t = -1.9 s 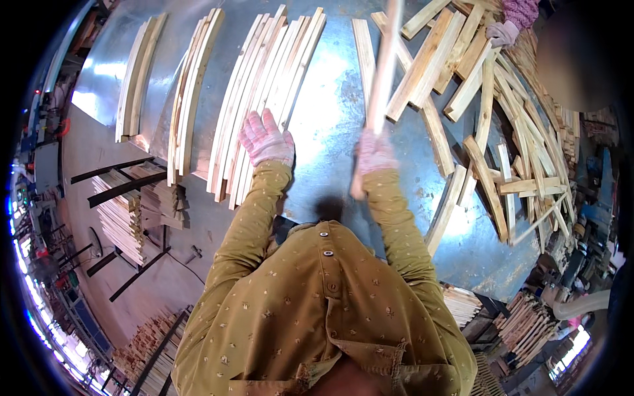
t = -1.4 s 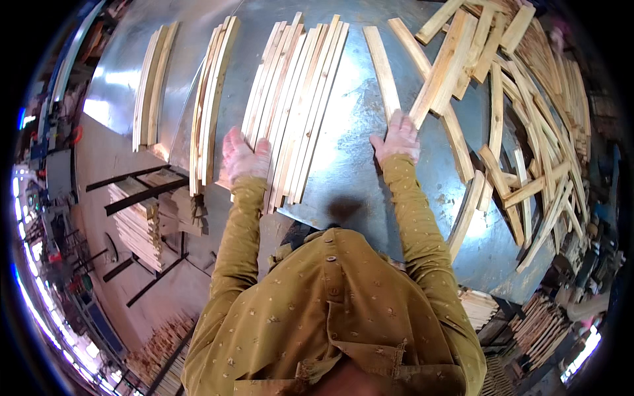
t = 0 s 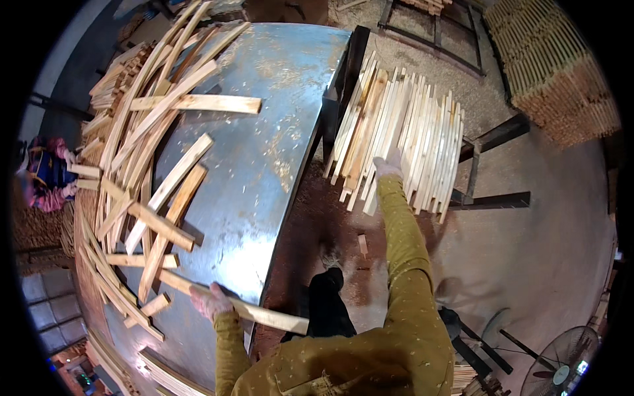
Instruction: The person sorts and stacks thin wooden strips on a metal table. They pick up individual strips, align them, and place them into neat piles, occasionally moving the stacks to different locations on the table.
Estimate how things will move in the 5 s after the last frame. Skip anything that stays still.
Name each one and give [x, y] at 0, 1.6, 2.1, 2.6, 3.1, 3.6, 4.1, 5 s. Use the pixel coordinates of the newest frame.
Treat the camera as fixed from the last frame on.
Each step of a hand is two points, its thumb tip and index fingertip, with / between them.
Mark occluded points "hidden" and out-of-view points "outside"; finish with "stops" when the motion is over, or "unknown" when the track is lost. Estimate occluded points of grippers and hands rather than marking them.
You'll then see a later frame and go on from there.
light tan wooden strip: [233, 305] [168, 348] [174, 359] [187, 364] hidden hidden hidden hidden
tan wooden strip: [150, 307] [150, 307] [150, 307] [150, 307] [181, 344] [192, 348] [178, 359] hidden
pair of tan wooden strips: [129, 334] [129, 334] [127, 335] [146, 336] [145, 358] [173, 349] [167, 352] [179, 377]
left hand: [214, 286]/[190, 287] [160, 353]/[163, 340] [195, 373]/[186, 370] [183, 338]/[186, 335] [168, 342]/[173, 340] [181, 344]/[185, 340] [181, 359]/[185, 362] outside/[197, 393]
right hand: [377, 158]/[396, 152] [204, 362]/[203, 355] [151, 333]/[135, 309] [180, 334]/[166, 313] [165, 340]/[173, 342] [201, 338]/[200, 334] [197, 345]/[194, 334] [207, 379]/[199, 357]

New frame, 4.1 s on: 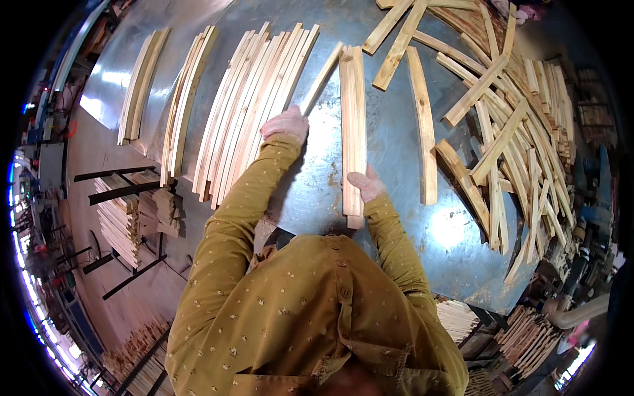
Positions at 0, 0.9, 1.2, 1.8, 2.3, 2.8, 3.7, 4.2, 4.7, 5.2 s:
pair of tan wooden strips: [354, 134] [278, 114] hidden hidden hidden hidden hidden hidden hidden hidden
curved knotty wooden strip: [423, 124] [423, 124] [423, 124] [423, 124] [423, 124] [423, 124] [423, 124] [412, 104] [408, 131] [421, 179]
pinkish wooden strip: hidden [232, 115] [293, 91] [325, 136] [315, 142] [357, 162] [426, 212] [444, 329] [450, 304] hidden
pale knotty wooden strip: hidden hidden hidden [279, 110] [212, 93] [307, 94] [275, 118] hidden hidden hidden
left hand: [304, 117]/[292, 115] [238, 148]/[237, 131] [292, 141]/[290, 137] [308, 46]/[308, 29] [187, 40]/[222, 40] [277, 175]/[300, 167] [307, 117]/[299, 111] [421, 150]/[404, 125] [405, 154]/[399, 150] [402, 205]/[404, 204]
right hand: [348, 173]/[351, 158] [270, 154]/[297, 137] [279, 94]/[296, 81] [307, 148]/[324, 137] [300, 148]/[313, 137] [336, 171]/[342, 168] [399, 223]/[406, 213] [445, 320]/[442, 330] [460, 300]/[456, 305] [491, 298]/[496, 299]

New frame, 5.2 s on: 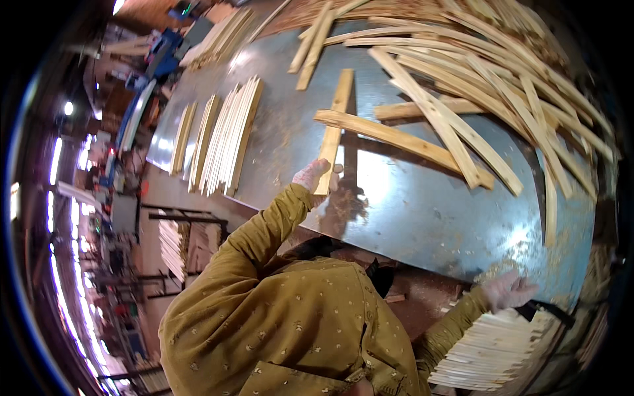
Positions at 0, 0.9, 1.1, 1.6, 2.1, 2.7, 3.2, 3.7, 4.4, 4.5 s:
curved knotty wooden strip: [334, 131] [251, 124] [250, 122] hidden hidden hidden hidden hidden hidden hidden
orange-brown wooden strip: [401, 141] [334, 173] [331, 159] [330, 145] [496, 347] hidden hidden hidden hidden hidden
light tan wooden strip: [431, 111] [431, 111] [431, 111] [431, 111] [431, 111] [420, 126] [327, 117] [281, 132] [259, 125] hidden
pale curved wooden strip: [471, 134] [471, 134] [471, 134] [471, 134] [471, 134] [471, 134] [450, 123] [303, 119] [263, 123] [261, 122]
knotty yellowish wooden strip: [315, 51] [315, 51] [315, 51] [315, 51] [315, 51] [315, 51] [315, 51] [315, 51] [314, 33] [316, 31]
left hand: [320, 157]/[332, 161] [249, 165]/[237, 153] [257, 158]/[243, 146] [318, 106]/[338, 111] [353, 143]/[349, 131] [427, 124]/[410, 114] [332, 115]/[331, 105] [284, 142]/[284, 141] [258, 166]/[249, 147] [259, 162]/[249, 142]
right hand: [524, 272]/[536, 274] [340, 194]/[356, 168] [328, 186]/[343, 173] [318, 232]/[334, 221] [479, 339]/[475, 349] [517, 329]/[518, 333] [461, 157]/[473, 142] [298, 124]/[298, 135] [307, 68]/[331, 50] [309, 63]/[331, 46]

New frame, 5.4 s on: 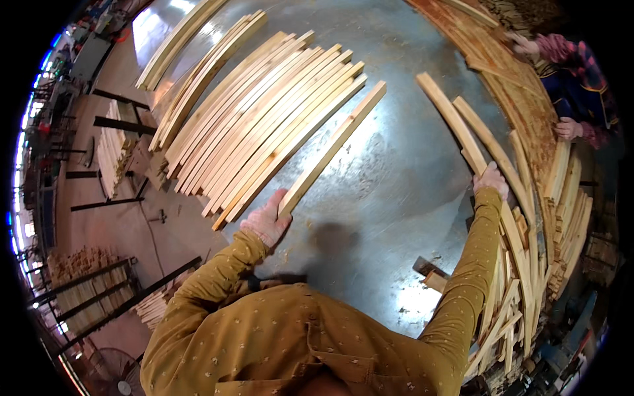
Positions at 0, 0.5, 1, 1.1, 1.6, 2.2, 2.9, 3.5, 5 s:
narrow bundle of wooden strips: [201, 77] [201, 77] [201, 77] [201, 77] [201, 77] [201, 77] [201, 77] [201, 77] [98, 129]
knotty yellowish wooden strip: [330, 150] [291, 161] [279, 176] [279, 176] hidden hidden hidden hidden hidden
bunch of long curved wooden strips: [471, 153] [436, 157] [449, 234] [441, 205] [311, 200] [335, 190] [347, 199] [331, 198] [331, 198]
whitish knotty wooden strip: hidden hidden hidden hidden hidden [318, 171] [327, 155] [327, 160] [335, 79]
left hand: [289, 217]/[281, 191] [276, 202]/[269, 169] [353, 273]/[358, 215] [354, 268]/[365, 231] [233, 230]/[232, 213] [269, 259]/[272, 244] [297, 234]/[286, 201] [252, 253]/[255, 198] [107, 141]/[99, 142]
right hand: [475, 176]/[492, 165] [452, 204]/[462, 182] [517, 191]/[542, 143] [482, 167]/[492, 148] [298, 208]/[334, 197] [311, 205]/[355, 199] [333, 220]/[353, 213] [268, 198]/[296, 173] [271, 123]/[314, 121]

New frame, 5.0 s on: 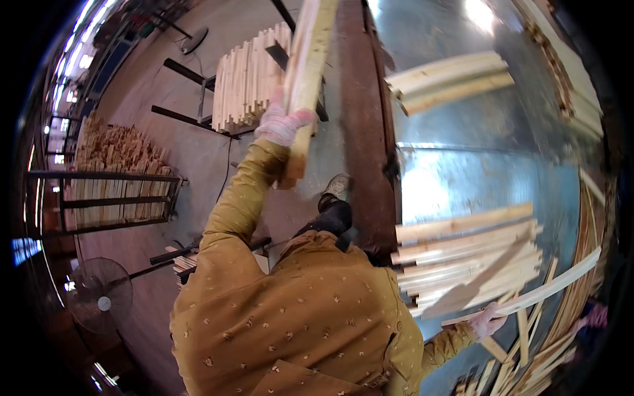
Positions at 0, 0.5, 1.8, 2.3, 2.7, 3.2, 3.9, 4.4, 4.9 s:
narrow bundle of wooden strips: [305, 84] [254, 62] [260, 70] [269, 66] [267, 68] [263, 69] [266, 75] hidden hidden
whitish knotty wooden strip: [530, 295] [514, 174] [476, 143] [455, 163] [451, 211] [441, 141] [440, 209] [372, 385] outside
left hand: [308, 113]/[279, 91] [264, 82]/[244, 77] [274, 91]/[255, 83] [283, 88]/[267, 80] [277, 87]/[255, 88] [276, 87]/[256, 84] [269, 82]/[260, 80] [432, 315]/[459, 301] [458, 338]/[463, 314]
right hand: [498, 302]/[507, 310] [456, 188]/[479, 191] [412, 156]/[440, 160] [389, 191]/[414, 191] [390, 229]/[406, 237] [373, 168]/[404, 171] [365, 242]/[403, 264] [355, 364]/[366, 370] outside

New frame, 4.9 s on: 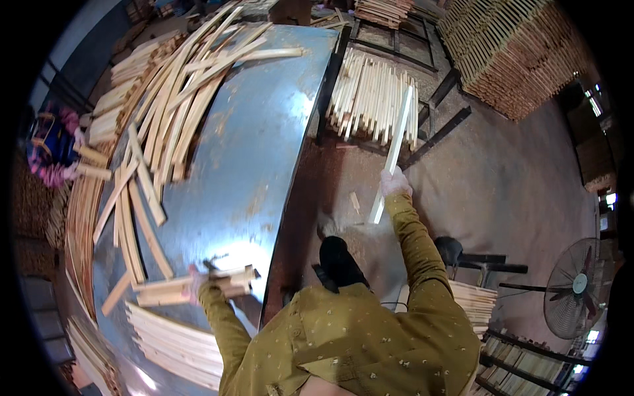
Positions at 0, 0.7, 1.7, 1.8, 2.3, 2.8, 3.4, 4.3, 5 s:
large stack of pale wooden strips: [178, 346] [178, 346] [178, 346] [178, 346] [199, 344] [187, 356] [176, 350] [181, 360] [189, 372]
bunch of long curved wooden strips: [193, 287] [200, 281] [190, 294] [185, 294] [194, 312] hidden hidden hidden hidden
whitish knotty wooden strip: [394, 153] [353, 101] hidden hidden hidden hidden hidden hidden hidden
left hand: [192, 266]/[192, 290] [210, 251]/[205, 268] [218, 300]/[221, 307] [212, 314]/[211, 320] [215, 384]/[225, 395] [219, 383]/[221, 385] [166, 358]/[163, 357] [196, 378]/[194, 381] outside
right hand: [385, 171]/[391, 170] [345, 110]/[352, 110] [206, 299]/[209, 283] [203, 301]/[201, 285] [178, 309]/[177, 296] [178, 315]/[173, 306] [157, 315]/[153, 303] [189, 340]/[175, 316] [191, 358]/[175, 340]

